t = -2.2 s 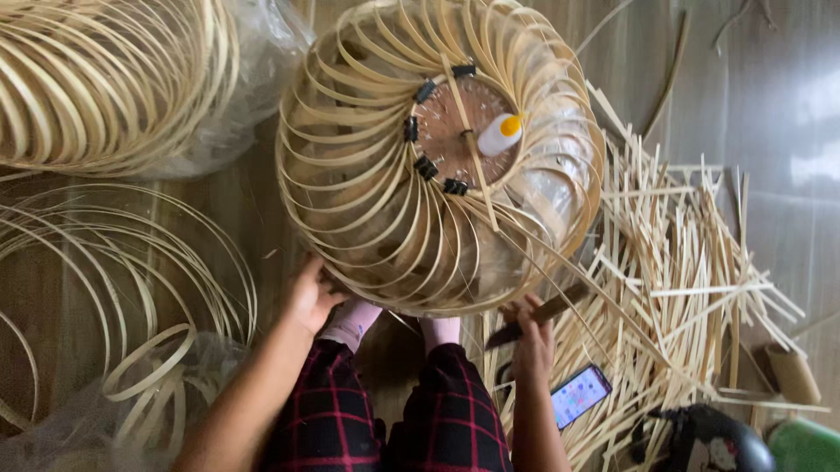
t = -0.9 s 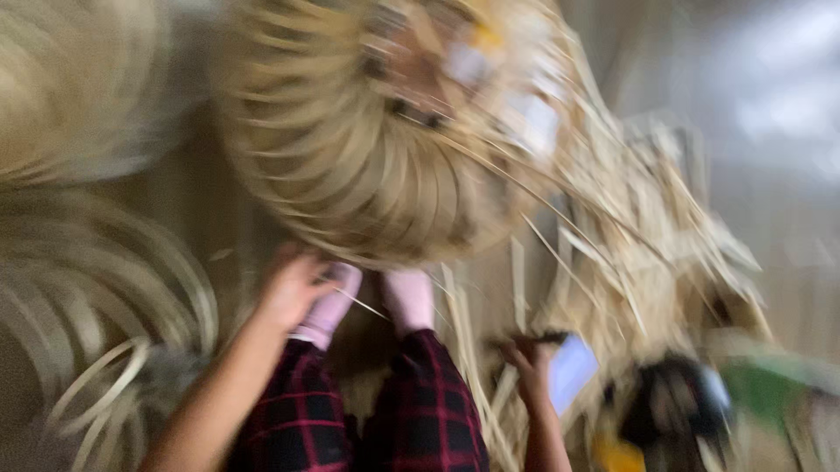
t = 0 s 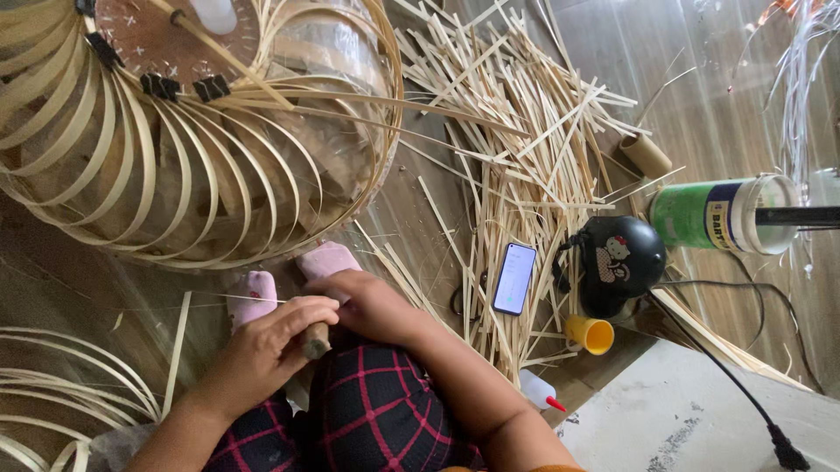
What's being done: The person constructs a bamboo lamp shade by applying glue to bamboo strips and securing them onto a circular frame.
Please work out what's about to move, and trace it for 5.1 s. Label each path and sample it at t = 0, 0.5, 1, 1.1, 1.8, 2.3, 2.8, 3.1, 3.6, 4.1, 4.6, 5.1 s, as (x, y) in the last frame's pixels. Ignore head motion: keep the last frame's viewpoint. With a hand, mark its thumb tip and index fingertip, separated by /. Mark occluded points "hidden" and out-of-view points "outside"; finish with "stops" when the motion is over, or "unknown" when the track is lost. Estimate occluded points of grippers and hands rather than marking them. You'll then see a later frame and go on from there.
wooden-handled knife: (316, 336) (274, 319) (279, 311) (279, 311) (263, 310) (262, 310) stops
smartphone: (514, 278) (514, 278) (514, 278) (514, 278) (514, 278) (514, 278) (514, 278) (514, 278) (514, 278) (514, 278) (516, 274) (505, 340)
left hand: (326, 345)/(334, 311) (300, 326)/(293, 295) (303, 321)/(294, 293) (302, 321)/(292, 292) (287, 321)/(277, 293) (287, 319)/(275, 294) stops
right hand: (335, 316)/(326, 290) (509, 291)/(522, 265) (517, 283)/(519, 257) (516, 281)/(517, 257) (514, 298)/(524, 279) (511, 280)/(513, 257) (512, 302)/(524, 278) (509, 289)/(516, 260) (507, 278)/(516, 257) (509, 280)/(522, 257) (500, 265)/(537, 248) (496, 319)/(524, 299)

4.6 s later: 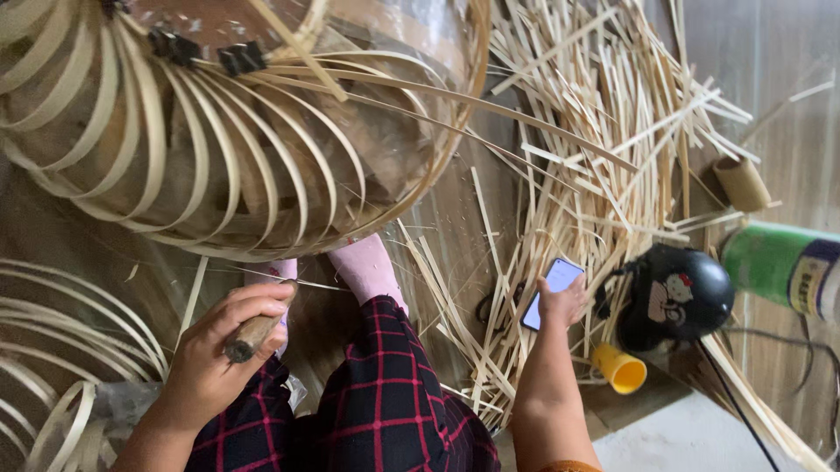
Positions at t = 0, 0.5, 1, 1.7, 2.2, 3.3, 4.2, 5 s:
wooden-handled knife: (257, 328) (261, 326) (267, 318) (271, 322) (272, 321) (271, 318) (286, 395) (278, 347)
smartphone: (553, 291) (523, 358) (508, 352) (507, 351) (509, 350) (505, 348) (489, 384) (508, 354)
left hand: (287, 335)/(278, 307) (288, 335)/(280, 305) (289, 333)/(279, 305) (290, 336)/(280, 308) (293, 335)/(283, 307) (294, 333)/(282, 305) (308, 391)/(314, 359) (307, 363)/(299, 327)
right hand: (539, 281)/(585, 272) (520, 336)/(556, 322) (515, 378)/(528, 358) (480, 392)/(483, 355) (482, 391)/(484, 355) (478, 404)/(487, 374) (423, 307)/(421, 285) (475, 397)/(486, 358)

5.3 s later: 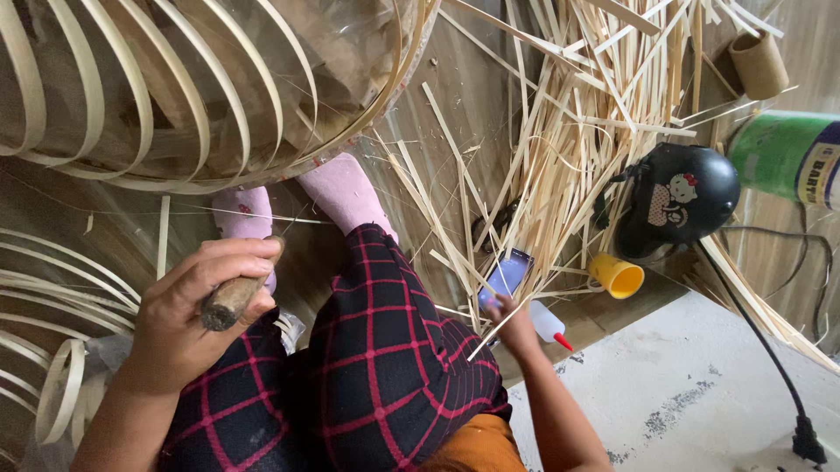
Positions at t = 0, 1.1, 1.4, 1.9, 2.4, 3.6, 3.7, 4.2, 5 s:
wooden-handled knife: (240, 288) (387, 247) (368, 237) (228, 332) (162, 362) (229, 369) (276, 334) (382, 225) (403, 236)
smartphone: (504, 279) hidden hidden (487, 357) stops
left hand: (280, 302)/(265, 263) (239, 257)/(224, 219) (192, 281)/(160, 233) (302, 328)/(314, 324) (219, 310)/(189, 319) (289, 375)/(309, 320) (335, 357)/(338, 274) (217, 245)/(205, 224) (216, 248)/(221, 215)
right hand: (487, 308)/(497, 294) (341, 247)/(339, 231) (317, 238)/(317, 223) (426, 137)/(441, 83) (415, 334)/(396, 301) (319, 224)/(308, 210) (317, 225)/(308, 208) (364, 234)/(357, 212) (372, 240)/(369, 216)

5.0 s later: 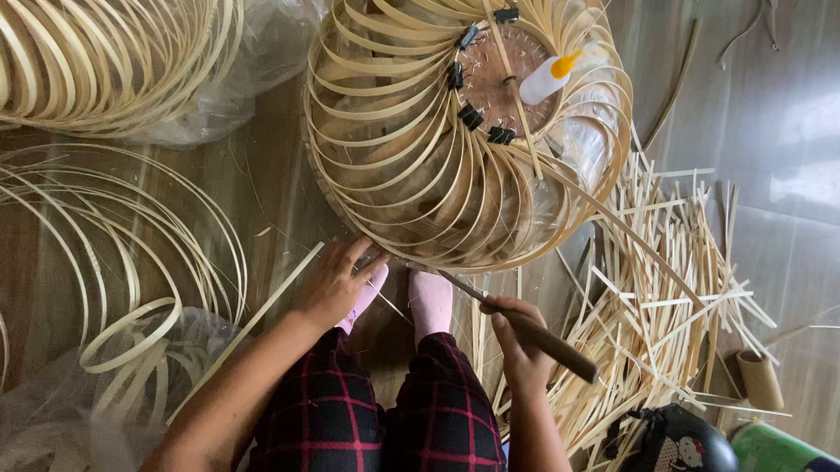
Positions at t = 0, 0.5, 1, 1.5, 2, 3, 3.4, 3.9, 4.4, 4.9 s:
wooden-handled knife: (518, 324) (502, 396) hidden (529, 375) (495, 319) (538, 355) (531, 348) (501, 324) (540, 349) (749, 391)
left hand: (366, 275)/(387, 257) (401, 280)/(417, 265) (493, 326)/(515, 329) (489, 281)/(503, 272) (477, 253)/(489, 246) (499, 300)/(515, 294) (498, 304)/(514, 297) (480, 279)/(492, 273) (528, 330)/(539, 318) (415, 299)/(423, 277)
right hand: (495, 317)/(501, 302) (452, 308)/(457, 296) (567, 293)/(599, 272) (476, 302)/(480, 294) (469, 282)/(475, 279) (473, 282)/(478, 272) (480, 288)/(484, 282) (473, 281)/(474, 276) (453, 306)/(461, 292) (528, 309)/(522, 297)

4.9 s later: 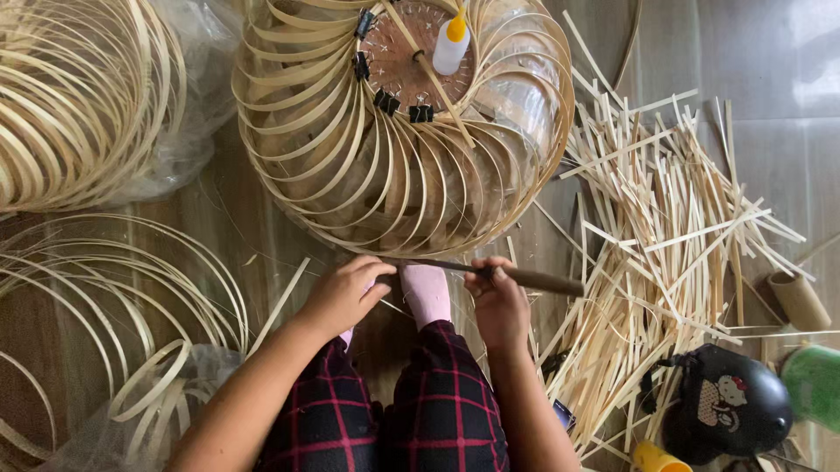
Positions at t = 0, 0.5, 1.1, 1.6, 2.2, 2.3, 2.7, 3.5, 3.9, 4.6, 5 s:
round bamboo lamp shade on its frame: (404, 97) (404, 97) (404, 97) (404, 97) (398, 98) (393, 96) (381, 110) (357, 126) (359, 130) (347, 128) (356, 124)
wooden-handled knife: (499, 274) (543, 288) (502, 292) (479, 295) stops
left hand: (389, 289)/(393, 267) (372, 292)/(385, 258) (364, 283)/(393, 257) (360, 284)/(365, 257) (355, 281)/(358, 252) (322, 269)/(317, 236) (307, 266)/(277, 249) (374, 216)/(370, 185) (370, 213)/(383, 180) (371, 225)/(383, 190) (368, 216)/(374, 179)
right hand: (499, 272)/(491, 262) (530, 283)/(522, 274) (492, 287)/(498, 293) (512, 251)/(510, 246) (521, 195)/(519, 188) (492, 220)/(498, 214) (505, 226)/(487, 218) (466, 284)/(465, 273) (394, 224)/(391, 209) (368, 175)/(349, 148) (370, 161)/(367, 135)

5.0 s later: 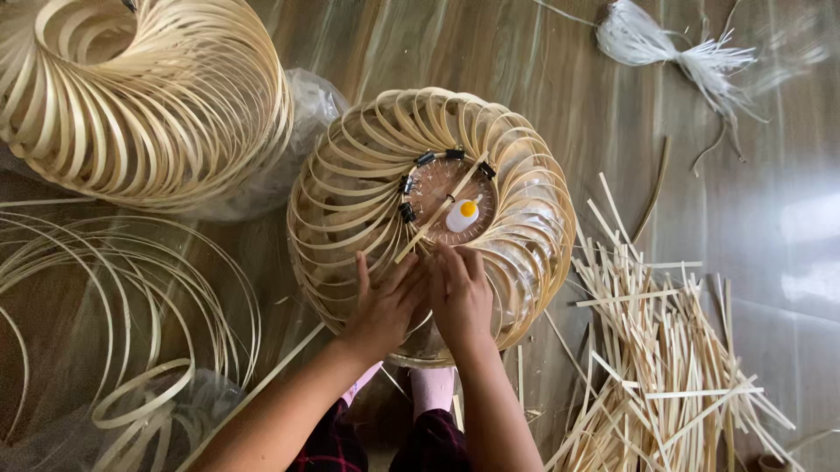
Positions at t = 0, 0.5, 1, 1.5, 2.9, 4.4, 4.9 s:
round bamboo lamp shade on its frame: (430, 226) (444, 213) (458, 205) (462, 206) (456, 200) (413, 237) (411, 234)
short bamboo strip: hidden hidden hidden hidden outside (520, 339) (510, 330)
left hand: (414, 302)/(430, 272) (416, 304)/(429, 274) (431, 319)/(429, 271) (431, 317)/(426, 269) (429, 311)/(426, 266) (431, 307)/(434, 267) (430, 302)/(433, 267)
right hand: (436, 261)/(440, 240) (564, 365)/(565, 355) (562, 413)/(574, 403) (549, 397)/(558, 389) outside (473, 303)/(472, 285) (464, 295)/(462, 278)

